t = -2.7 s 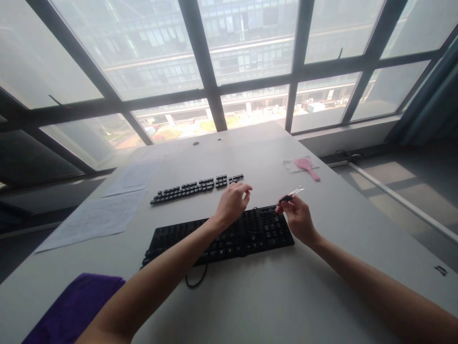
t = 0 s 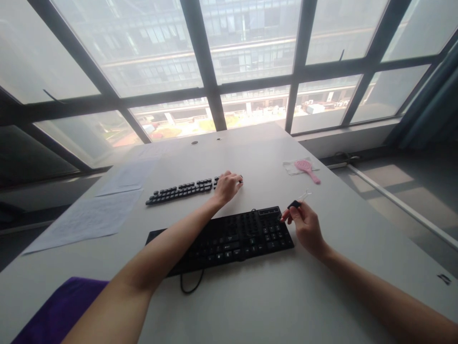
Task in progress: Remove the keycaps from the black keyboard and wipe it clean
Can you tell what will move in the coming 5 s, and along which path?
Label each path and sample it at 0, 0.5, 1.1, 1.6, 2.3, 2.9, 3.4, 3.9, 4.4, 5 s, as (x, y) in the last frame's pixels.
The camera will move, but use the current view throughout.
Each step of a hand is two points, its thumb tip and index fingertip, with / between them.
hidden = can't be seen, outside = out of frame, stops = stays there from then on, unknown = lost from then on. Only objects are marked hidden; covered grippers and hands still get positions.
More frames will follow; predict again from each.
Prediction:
wire keycap puller with black handle: (295, 204) (294, 206) (298, 205) (258, 224) (209, 224) (162, 239) stops
wide black keycap: hidden hidden hidden hidden hidden hidden (144, 268) (144, 269) (137, 223) (145, 211)
left hand: (242, 184)/(243, 184) (239, 183)/(239, 182) (220, 188)/(221, 185) (141, 246)/(148, 243) (150, 275)/(155, 270) (150, 269)/(158, 268) (148, 270)/(157, 267) (147, 269)/(155, 263) (139, 224)/(140, 219) (147, 213)/(148, 210)
right hand: (290, 206)/(289, 214) (290, 207)/(289, 214) (291, 208)/(289, 210) (252, 230)/(251, 232) (203, 230)/(205, 232) (157, 243)/(161, 250) stops

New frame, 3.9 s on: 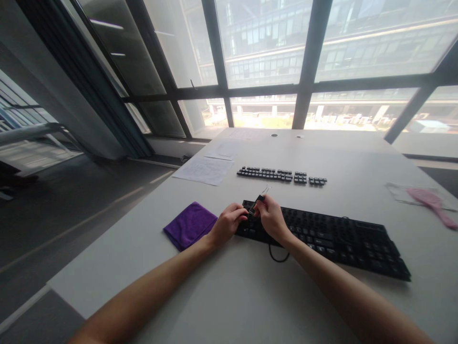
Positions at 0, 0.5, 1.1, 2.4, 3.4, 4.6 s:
wire keycap puller with black handle: (260, 199) (260, 199) (260, 199) (248, 211) (259, 203) (260, 199)
wide black keycap: (249, 215) (233, 182) (238, 176) stops
black keycap: hidden hidden hidden hidden (251, 211) (242, 177)
left hand: (246, 216)/(250, 216) (233, 183)/(234, 180) (237, 177)/(238, 176) (248, 221)/(252, 217) (254, 217)/(255, 212) (242, 181)/(244, 179)
right hand: (258, 201)/(256, 208) (258, 201)/(256, 208) (258, 202)/(257, 208) (251, 215)/(248, 219) (257, 206)/(256, 212) (258, 202)/(257, 208)

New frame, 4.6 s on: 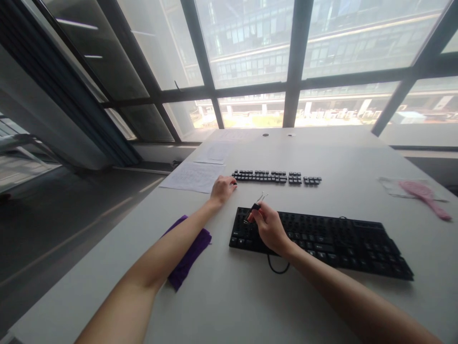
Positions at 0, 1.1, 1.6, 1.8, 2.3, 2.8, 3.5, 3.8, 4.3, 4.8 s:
wire keycap puller with black handle: (255, 206) (256, 207) (262, 204) (260, 208) (251, 218) (255, 218) (258, 214) (261, 209) stops
black keycap: hidden hidden hidden hidden hidden hidden (251, 224) (253, 223) (239, 186) (239, 181)
left hand: (236, 186)/(238, 183) (235, 182)/(236, 178) (239, 184)/(240, 182) (241, 205)/(247, 203) (243, 223)/(251, 223) (255, 230)/(254, 232) (251, 227)/(251, 219) (252, 227)/(257, 225) (241, 188)/(241, 185) (240, 183)/(240, 183)
right hand: (254, 210)/(252, 216) (253, 211)/(251, 217) (259, 206)/(258, 210) (258, 212)/(258, 217) (253, 224)/(253, 230) (256, 222)/(256, 229) (257, 217)/(254, 221) (259, 214)/(258, 219) stops

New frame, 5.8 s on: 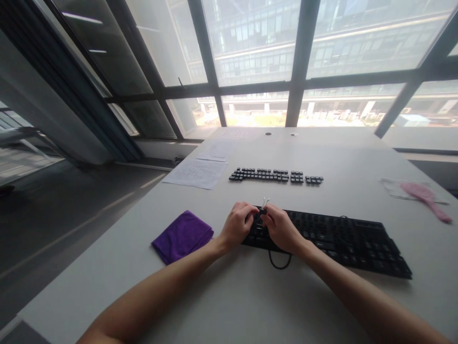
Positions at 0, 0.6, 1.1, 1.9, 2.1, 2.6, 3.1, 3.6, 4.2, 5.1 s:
wire keycap puller with black handle: (263, 210) (263, 215) (263, 214) (266, 212) (268, 211) (266, 210) (271, 204) (270, 205) (270, 205) (278, 206)
black keycap: hidden hidden hidden (261, 222) (261, 221) (259, 219) (254, 206) (247, 181) stops
left hand: (253, 215)/(259, 215) (263, 230)/(260, 229) (264, 227)/(258, 230) (263, 225)/(262, 225) (263, 226)/(264, 221) (261, 225)/(260, 218) (256, 208)/(256, 205) (248, 184)/(248, 183) (244, 180)/(245, 178) (254, 194)/(259, 192)
right hand: (264, 216)/(265, 222) (263, 218)/(261, 223) (263, 218)/(261, 223) (266, 216)/(264, 220) (268, 214)/(265, 218) (266, 214)/(265, 219) (269, 208)/(267, 212) (268, 209)/(266, 214) (268, 210)/(267, 213) (276, 209)/(275, 214)

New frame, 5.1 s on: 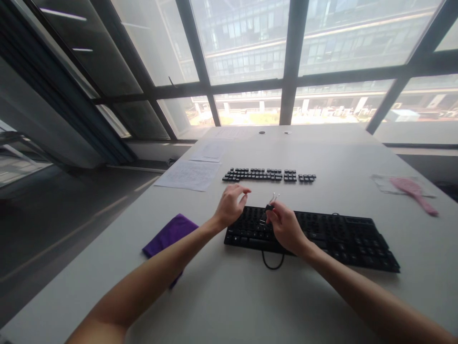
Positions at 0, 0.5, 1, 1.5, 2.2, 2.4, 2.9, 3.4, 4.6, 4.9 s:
wire keycap puller with black handle: (269, 207) (259, 219) (264, 217) (266, 212) (274, 205) (273, 204) (272, 205) (277, 203) (269, 213) (264, 217)
black keycap: hidden hidden hidden (260, 221) (244, 188) (243, 184) (240, 181) hidden (241, 181) (241, 181)
left hand: (246, 196)/(251, 194) (253, 215)/(259, 216) (261, 230)/(261, 230) (263, 229)/(262, 218) (245, 190)/(246, 186) (244, 187)/(244, 186) (242, 181)/(242, 181) (240, 178)/(241, 177) (260, 216)/(264, 217) (259, 217)/(263, 218)
right hand: (268, 211)/(267, 215) (261, 224)/(257, 229) (264, 221)/(264, 226) (265, 217)/(262, 219) (269, 207)/(269, 211) (268, 208)/(269, 212) (269, 208)/(269, 212) (273, 205)/(273, 208) (271, 216)/(270, 222) (267, 221)/(267, 226)

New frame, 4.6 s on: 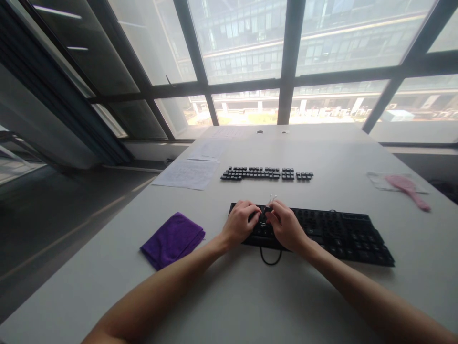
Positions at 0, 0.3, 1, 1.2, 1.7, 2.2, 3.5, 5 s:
wire keycap puller with black handle: (268, 209) (263, 214) (271, 210) (269, 208) (278, 201) (277, 200) (276, 208) (281, 204)
black keycap: hidden hidden (265, 220) (261, 216) (252, 189) (244, 180) stops
left hand: (259, 213)/(262, 214) (258, 214)/(262, 215) (267, 225)/(269, 221) (266, 222)/(264, 212) (254, 192)/(252, 190) (247, 182)/(247, 180) (261, 210)/(268, 211) (272, 224)/(276, 221)
right hand: (269, 212)/(268, 218) (266, 217)/(265, 222) (270, 213)/(270, 218) (269, 212)/(267, 213) (275, 202)/(274, 206) (274, 203)/(273, 207) (277, 212)/(277, 218) (278, 209)/(277, 210)

